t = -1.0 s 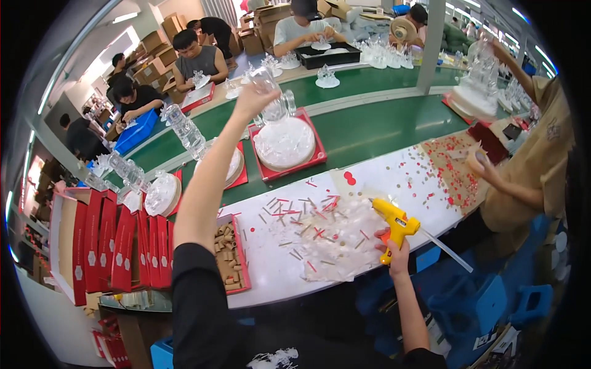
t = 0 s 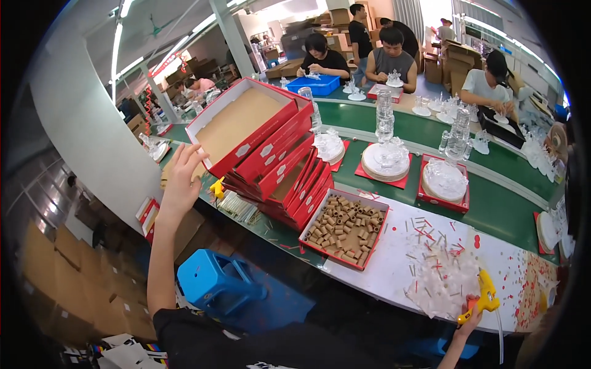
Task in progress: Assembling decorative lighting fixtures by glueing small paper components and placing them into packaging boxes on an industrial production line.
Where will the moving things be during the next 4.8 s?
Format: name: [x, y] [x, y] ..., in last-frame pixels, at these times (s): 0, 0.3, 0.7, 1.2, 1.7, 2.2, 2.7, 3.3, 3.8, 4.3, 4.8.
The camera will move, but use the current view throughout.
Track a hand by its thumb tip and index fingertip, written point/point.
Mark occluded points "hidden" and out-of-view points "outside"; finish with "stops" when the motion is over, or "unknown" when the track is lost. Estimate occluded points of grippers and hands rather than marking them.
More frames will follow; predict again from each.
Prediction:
yellow hot glue gun: [486, 295] [486, 297] [497, 312] [472, 279] [436, 261] [461, 272] [469, 272] [447, 290] [437, 298] [420, 309] [455, 320]
shallow red cardboard box tray: [240, 123] [245, 102] [405, 153] [419, 265] stops
left hand: [202, 173]/[207, 154] [215, 144]/[216, 136] [421, 257]/[437, 246] [421, 314]/[429, 304] [390, 294]/[395, 282] stops
right hand: [477, 304]/[478, 296] [477, 305]/[478, 296] [483, 317]/[488, 308] [453, 295]/[458, 287] [422, 276]/[427, 275] [446, 285]/[449, 278] [456, 283]/[457, 287] [433, 303]/[437, 302] [424, 314]/[427, 303] [407, 321]/[410, 321] [439, 335]/[443, 328]

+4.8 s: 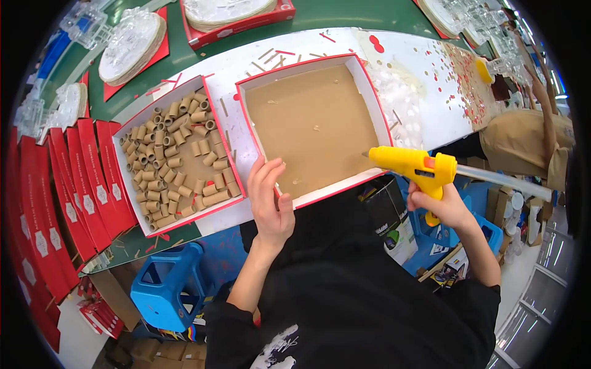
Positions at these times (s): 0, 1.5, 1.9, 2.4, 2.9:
yellow hot glue gun: [420, 168] [418, 114] [421, 123] [412, 103] [408, 82]
shallow red cardboard box tray: [314, 129] [323, 120] stops
right hand: [412, 198]/[410, 184] [426, 123]/[419, 125] [430, 132]/[424, 132] [425, 115]/[417, 115] [419, 96]/[411, 97]

